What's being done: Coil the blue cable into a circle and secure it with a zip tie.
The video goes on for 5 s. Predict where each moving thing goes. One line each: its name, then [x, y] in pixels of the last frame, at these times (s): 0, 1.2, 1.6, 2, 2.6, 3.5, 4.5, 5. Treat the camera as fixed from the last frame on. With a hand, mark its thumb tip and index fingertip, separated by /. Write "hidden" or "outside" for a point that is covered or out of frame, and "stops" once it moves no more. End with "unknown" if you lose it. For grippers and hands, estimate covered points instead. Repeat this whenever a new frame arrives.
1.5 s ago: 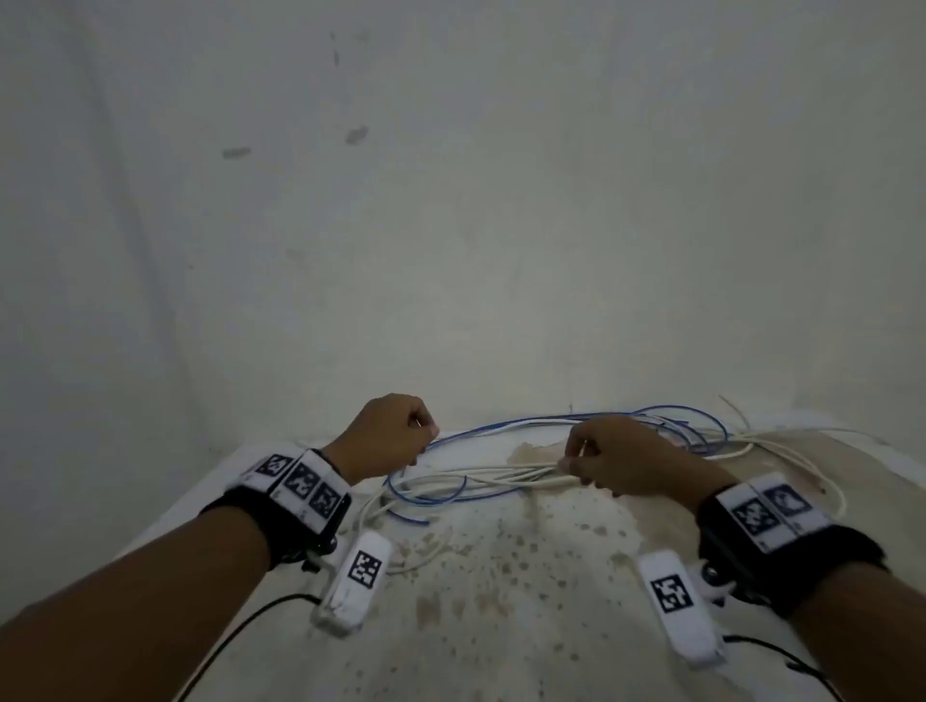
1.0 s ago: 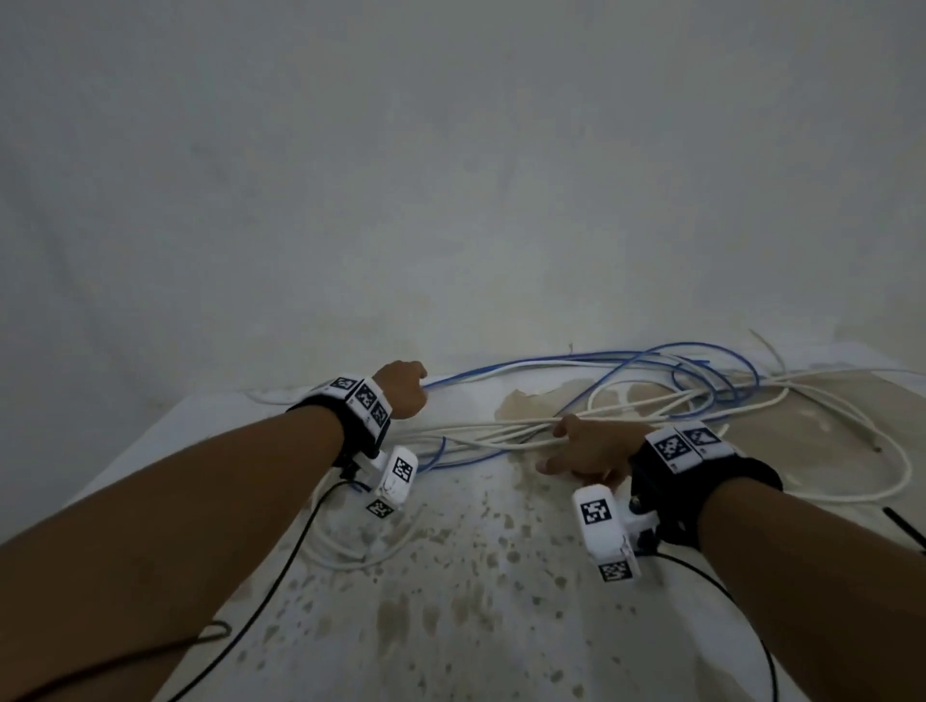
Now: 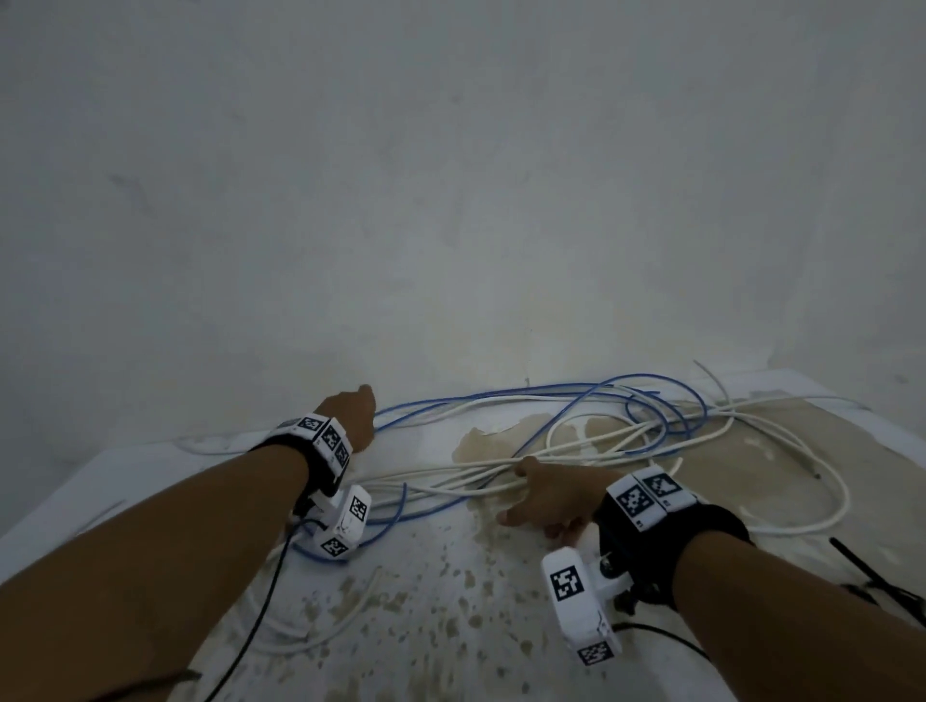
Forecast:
short blue cable: [492, 395] [305, 354] [255, 429] [293, 459] [324, 464] [397, 453] [359, 423] [354, 451]
left hand: [366, 418]/[363, 407] [222, 339]/[201, 350] [166, 401]/[124, 419] [192, 439]/[153, 454] [211, 398]/[224, 395] [351, 377]/[335, 396] [301, 375]/[321, 381] [341, 354]/[361, 366]
right hand: [496, 517]/[514, 475] [407, 331]/[393, 355] [376, 396]/[387, 415] [433, 390]/[432, 403] [441, 309]/[425, 335] [477, 342]/[458, 344] [422, 341]/[397, 346] [366, 338]/[354, 373]

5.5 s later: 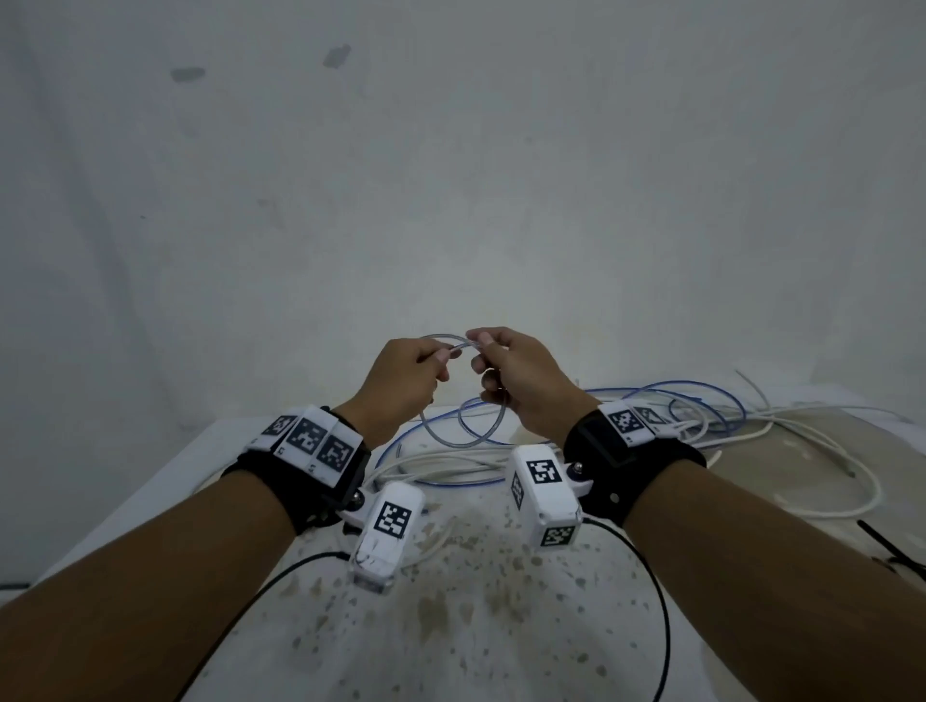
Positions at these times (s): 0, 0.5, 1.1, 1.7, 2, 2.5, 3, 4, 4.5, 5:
short blue cable: [463, 402] [447, 408] [446, 408] [440, 414] [450, 401] [470, 320] [487, 334] [472, 355] [449, 369] [442, 384]
left hand: [441, 348]/[461, 353] [441, 327]/[450, 352] [445, 339]/[444, 361] [439, 348]/[440, 370] [430, 328]/[439, 354] [483, 364]/[541, 412] [458, 364]/[468, 367] [426, 321]/[445, 317] [422, 315]/[444, 315] [429, 325]/[446, 339]
right hand: [480, 336]/[466, 339] [461, 351]/[451, 366] [461, 347]/[451, 362] [443, 354]/[446, 388] [453, 344]/[458, 375] [501, 270]/[494, 293] [542, 297]/[534, 316] [500, 309]/[498, 334] [481, 322]/[481, 350] [471, 338]/[473, 364]

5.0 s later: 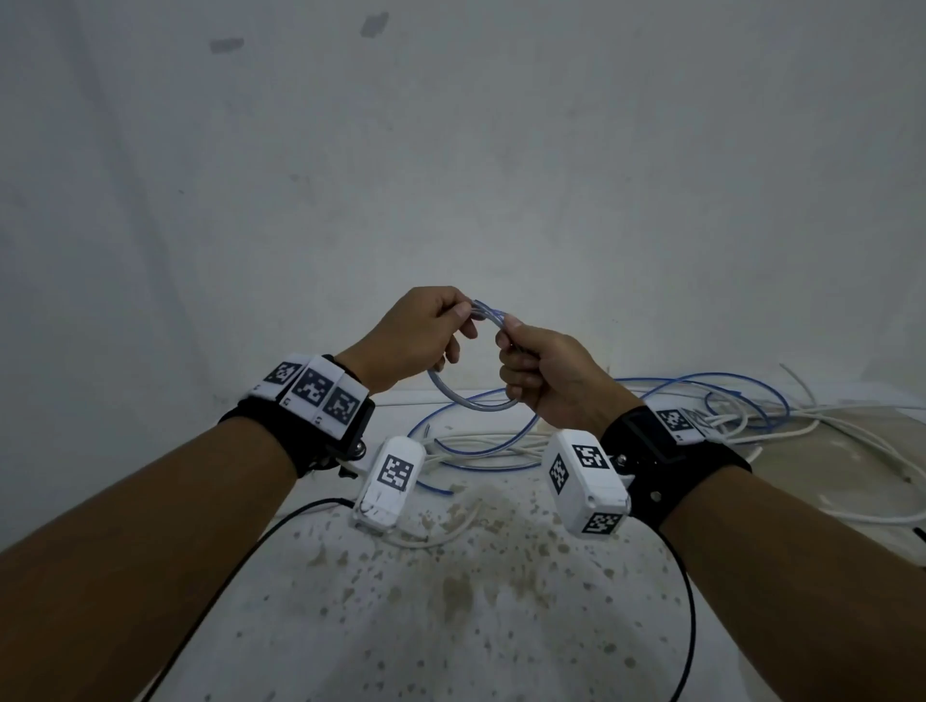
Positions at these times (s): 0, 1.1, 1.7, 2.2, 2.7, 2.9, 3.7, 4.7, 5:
short blue cable: [475, 365] [475, 374] [480, 386] [510, 340] [493, 310] [494, 318] [484, 339] [463, 387] [461, 386]
left hand: [463, 304]/[479, 319] [472, 294]/[470, 323] [486, 303]/[482, 330] [506, 344]/[488, 389] [452, 330]/[472, 343] [437, 323]/[450, 329] [435, 313]/[450, 304] [454, 323]/[473, 328] [457, 325]/[473, 332]
right hand: [506, 319]/[507, 345] [498, 308]/[497, 329] [503, 336]/[479, 358] [564, 291]/[550, 323] [557, 288]/[539, 317] [556, 294]/[538, 321] [527, 320]/[508, 348] [500, 336]/[472, 359] [499, 340]/[469, 356]

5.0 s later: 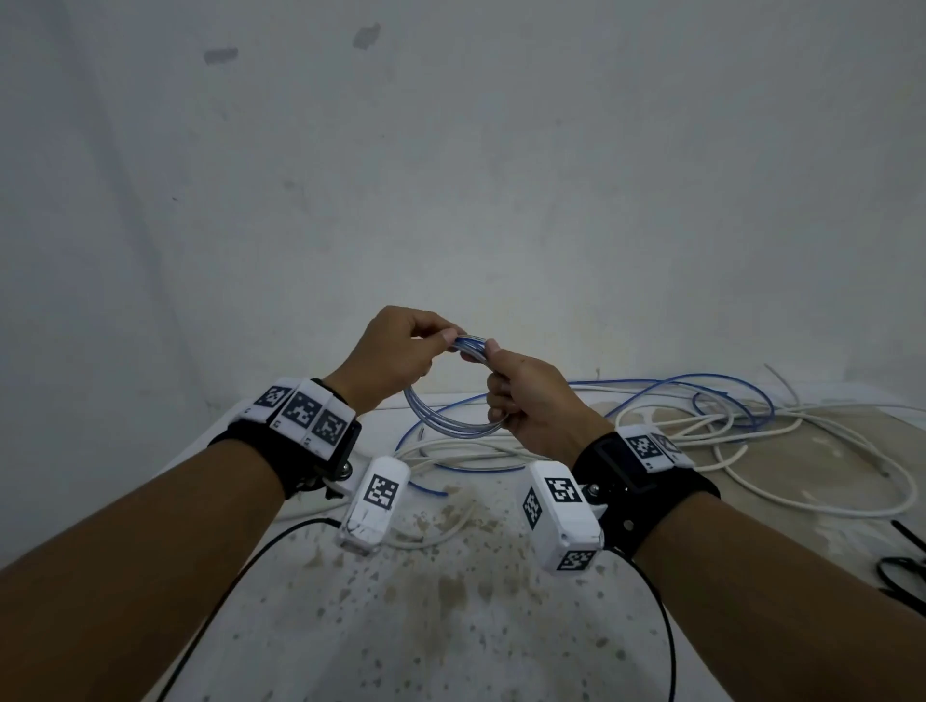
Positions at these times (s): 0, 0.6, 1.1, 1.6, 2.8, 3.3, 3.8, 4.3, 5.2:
short blue cable: [454, 388] [454, 402] [469, 413] [476, 419] [688, 487] [713, 506] [686, 497] [688, 500] [581, 486]
black zip tie: hidden hidden hidden hidden hidden hidden outside outside [607, 419]
left hand: [450, 328]/[465, 335] [465, 347]/[471, 355] [473, 356]/[472, 369] [484, 365]/[479, 377] [704, 430]/[704, 441] [737, 445]/[736, 457] [707, 434]/[711, 448] [711, 435]/[715, 449] [594, 427]/[596, 433]
right hand: [491, 343]/[462, 358] [482, 351]/[466, 379] [506, 369]/[489, 386] [495, 360]/[489, 394] [822, 479]/[831, 504] outside outside outside [638, 420]/[618, 425]

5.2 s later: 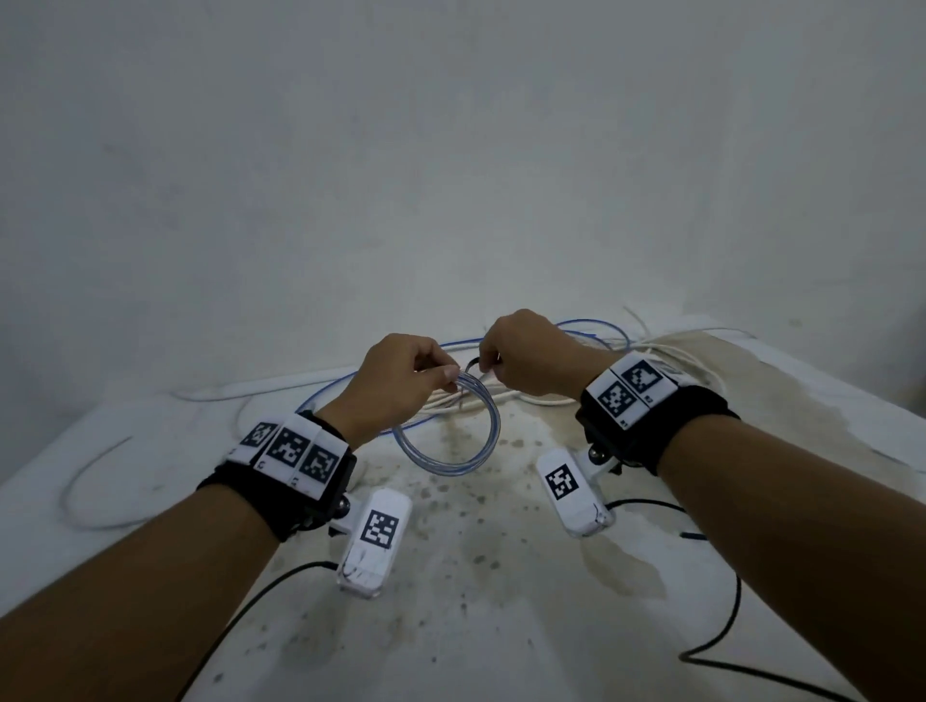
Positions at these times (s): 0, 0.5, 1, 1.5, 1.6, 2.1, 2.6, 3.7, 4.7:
short blue cable: [449, 426] [393, 427] [390, 411] [385, 410] [378, 401] [375, 399] [373, 408] [382, 419] [401, 412]
black zip tie: [473, 363] [407, 378] [415, 349] [406, 352] [396, 344] [395, 339] [375, 362] [393, 362] [403, 339]
left hand: [456, 370]/[458, 375] [397, 372]/[399, 378] [386, 353]/[382, 349] [379, 353]/[391, 361] [372, 345]/[384, 353] [371, 342]/[383, 349] [358, 359]/[369, 365] [385, 358]/[398, 368] [392, 351]/[406, 358]
right hand: [499, 360]/[484, 368] [411, 351]/[399, 342] [389, 346]/[391, 344] [384, 339]/[380, 337] [395, 343]/[377, 325] [399, 308]/[391, 317] [384, 347]/[370, 345] [379, 342]/[392, 354] [399, 328]/[403, 352]

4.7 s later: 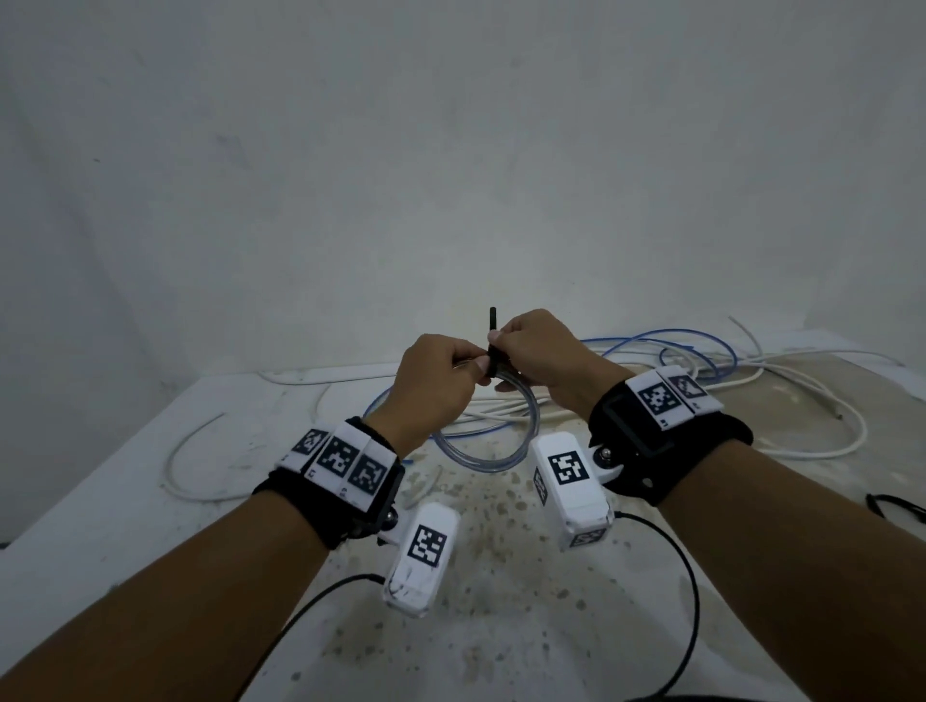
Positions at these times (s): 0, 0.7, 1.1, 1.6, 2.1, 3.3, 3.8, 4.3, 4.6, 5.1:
short blue cable: [486, 423] [475, 417] [475, 426] [472, 426] [467, 420] [466, 442] [465, 435] [454, 422] [452, 364] [364, 353]
black zip tie: [493, 344] [478, 340] [476, 330] [482, 331] [481, 316] [491, 341] [490, 334] [477, 337] [506, 310] [408, 322]
left hand: [482, 357]/[495, 365] [470, 354]/[482, 361] [459, 364]/[471, 374] [471, 357]/[484, 376] [479, 355]/[486, 371] [484, 373]/[476, 405] [483, 366]/[466, 399] [455, 348]/[456, 362] [409, 330]/[430, 353] [317, 319]/[339, 329]
right hand: [490, 332]/[492, 359] [466, 336]/[480, 361] [456, 346]/[475, 348] [460, 341]/[485, 351] [464, 322]/[487, 346] [469, 350]/[479, 371] [475, 352]/[473, 365] [469, 334]/[461, 351] [499, 307]/[490, 318] [394, 334]/[383, 348]

